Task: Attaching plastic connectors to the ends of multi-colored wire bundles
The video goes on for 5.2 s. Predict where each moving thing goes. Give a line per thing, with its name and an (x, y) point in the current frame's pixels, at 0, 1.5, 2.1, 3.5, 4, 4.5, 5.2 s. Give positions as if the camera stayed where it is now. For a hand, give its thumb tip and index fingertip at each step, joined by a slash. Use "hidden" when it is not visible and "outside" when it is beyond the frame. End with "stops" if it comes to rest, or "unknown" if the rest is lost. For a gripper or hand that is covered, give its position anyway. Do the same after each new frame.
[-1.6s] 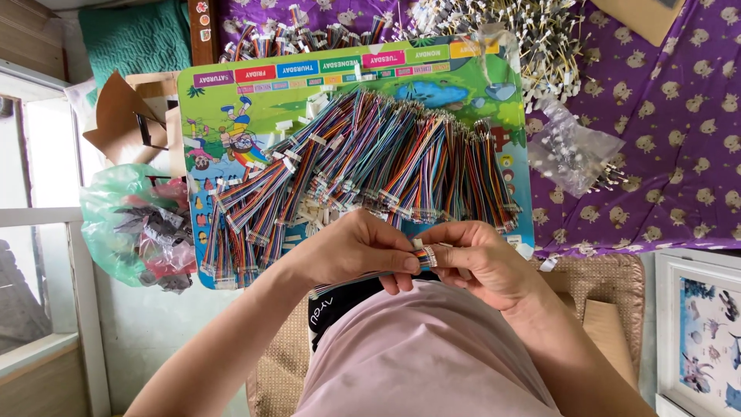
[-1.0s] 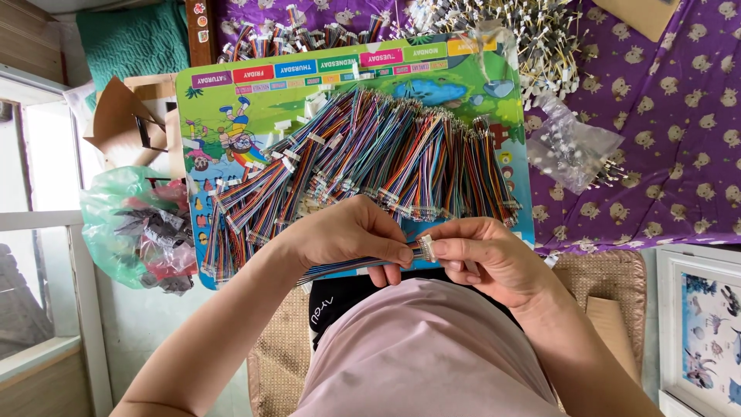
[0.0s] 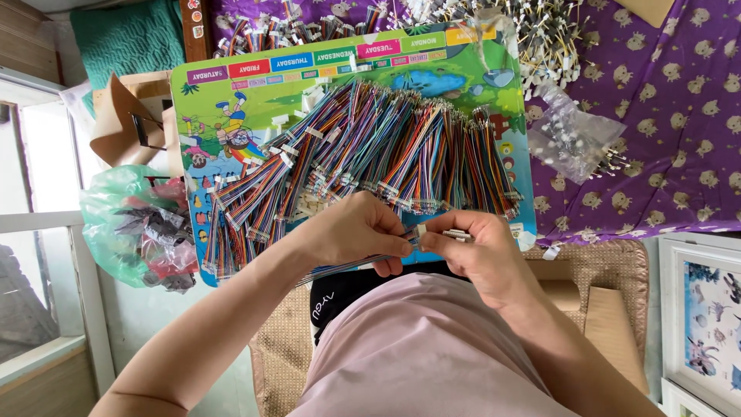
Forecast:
multi-colored wire bundle: (357, 257) (271, 175) (261, 192) stops
multi-colored wire bundle: hidden hidden hidden (390, 211) (397, 259) (397, 263) (392, 262)
white plastic connector: (420, 236) (301, 147) (289, 161) stops
left hand: (408, 250)/(409, 257) (298, 155)/(302, 159) (405, 185)/(390, 169) (385, 148)/(401, 145) (452, 231)/(440, 249) (452, 235)/(436, 254) (442, 233)/(424, 253)
right hand: (424, 241)/(421, 234) (498, 188)/(491, 210) (450, 210)/(451, 233) (414, 283)/(438, 300) (441, 203)/(429, 205) (439, 208)/(424, 210) (440, 211)/(427, 211)

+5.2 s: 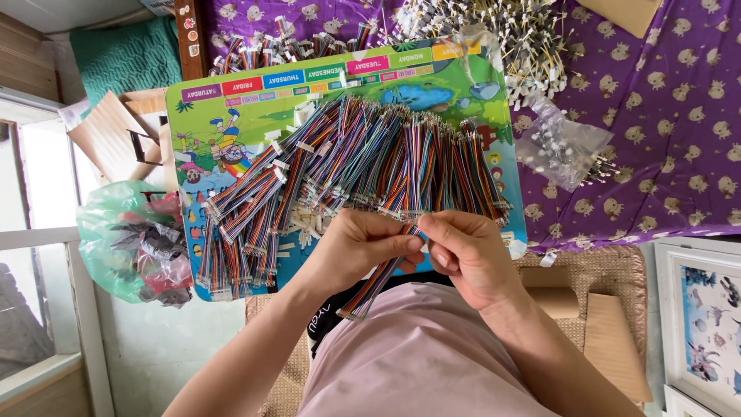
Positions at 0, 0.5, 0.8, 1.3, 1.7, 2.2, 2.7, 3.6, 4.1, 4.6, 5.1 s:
multi-colored wire bundle: (381, 273) (382, 269) (384, 275) (370, 261) (364, 278) (372, 284) (353, 286) (344, 288) (345, 288) (347, 286) (351, 277)
white plastic connector: hidden hidden hidden hidden (434, 239) (422, 251) (416, 260) (415, 272) stops
handful of white plastic connectors: hidden hidden hidden (447, 245) (454, 259) (458, 269) (462, 280) (463, 289) (463, 291) (460, 279) (457, 266)
left hand: (427, 244)/(411, 264) (423, 238)/(416, 253) (424, 240)/(422, 256) (413, 231)/(416, 235) (410, 257)/(413, 263) (416, 264)/(420, 270) (407, 280)/(410, 281) (403, 280)/(406, 280) (402, 283)/(403, 284) (407, 273)/(409, 276) (401, 270)/(401, 287)
right hand: (428, 222)/(415, 222) (440, 220)/(421, 222) (423, 216)/(415, 219) (440, 207)/(415, 196) (439, 222)/(428, 220) (427, 247)/(413, 239) (427, 260)/(418, 254) (426, 269)/(414, 259) (425, 271)/(414, 262) (418, 267)/(415, 257) (412, 270)/(410, 264)

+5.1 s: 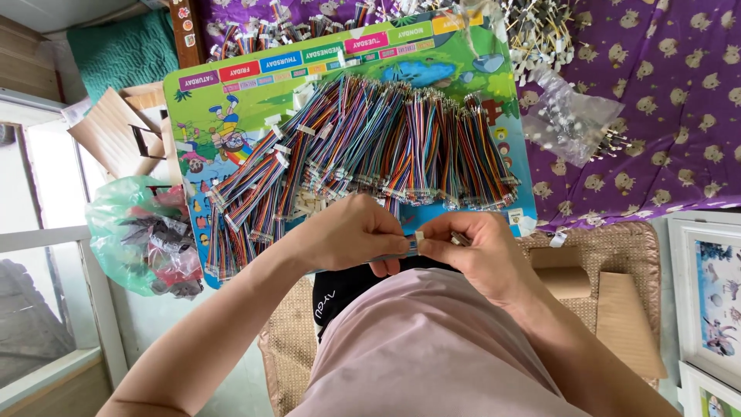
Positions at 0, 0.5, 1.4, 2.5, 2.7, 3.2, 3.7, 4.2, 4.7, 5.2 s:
multi-colored wire bundle: (352, 251) (359, 236) (283, 165) (257, 187) stops
multi-colored wire bundle: hidden hidden hidden (419, 150) (416, 148) (400, 176) (392, 194) (403, 248) (399, 247) (396, 246)
white plastic connector: (419, 241) (423, 228) (283, 128) (259, 141) stops
handful of white plastic connectors: (461, 239) hidden hidden hidden hidden hidden hidden (486, 242) (482, 246) (482, 253)
left hand: (404, 245)/(405, 263) (411, 234)/(397, 252) (316, 146)/(308, 134) (438, 201)/(424, 205) (454, 210)/(456, 222) (412, 166)/(424, 178) (375, 131)/(390, 127) (450, 214)/(450, 222) (447, 211)/(445, 215) (439, 206)/(437, 210)
right hand: (415, 245)/(413, 239) (424, 232)/(423, 223) (481, 202)/(493, 212) (434, 228)/(442, 253) (438, 230)/(446, 250) (427, 244)/(443, 270) (419, 255)/(455, 283) (451, 180)/(444, 206) (449, 183)/(440, 208) (459, 186)/(437, 208)

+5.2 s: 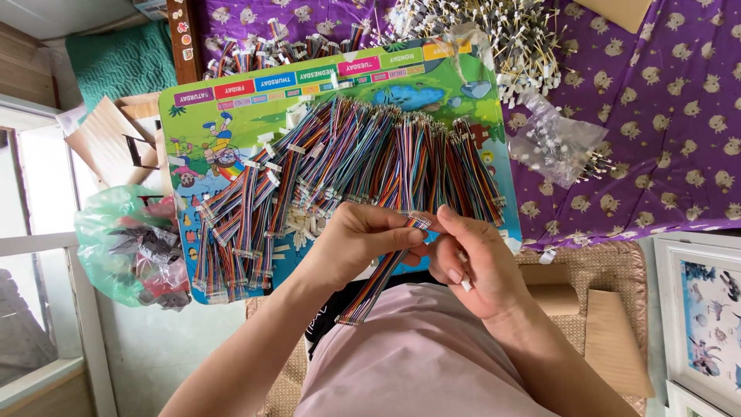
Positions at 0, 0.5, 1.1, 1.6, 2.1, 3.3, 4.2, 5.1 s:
multi-colored wire bundle: (382, 273) (367, 249) (361, 282) (353, 276) (351, 272) (355, 271) stops
white plastic connector: hidden (429, 227) (423, 255) (422, 260) (422, 262) (424, 255) stops
handful of white plastic connectors: (465, 283) (456, 256) (463, 270) (469, 283) (470, 282) hidden hidden hidden
left hand: (424, 237)/(422, 241) (402, 218)/(410, 224) (412, 271)/(414, 277) (409, 275)/(406, 280) (407, 273)/(407, 278) (415, 268)/(417, 271) (407, 255)/(408, 276) (405, 264)/(403, 278)
right hand: (445, 215)/(423, 236) (435, 237)/(426, 208) (421, 262)/(408, 238) (431, 265)/(417, 253) (429, 263)/(416, 252) (424, 259)/(421, 253) stops

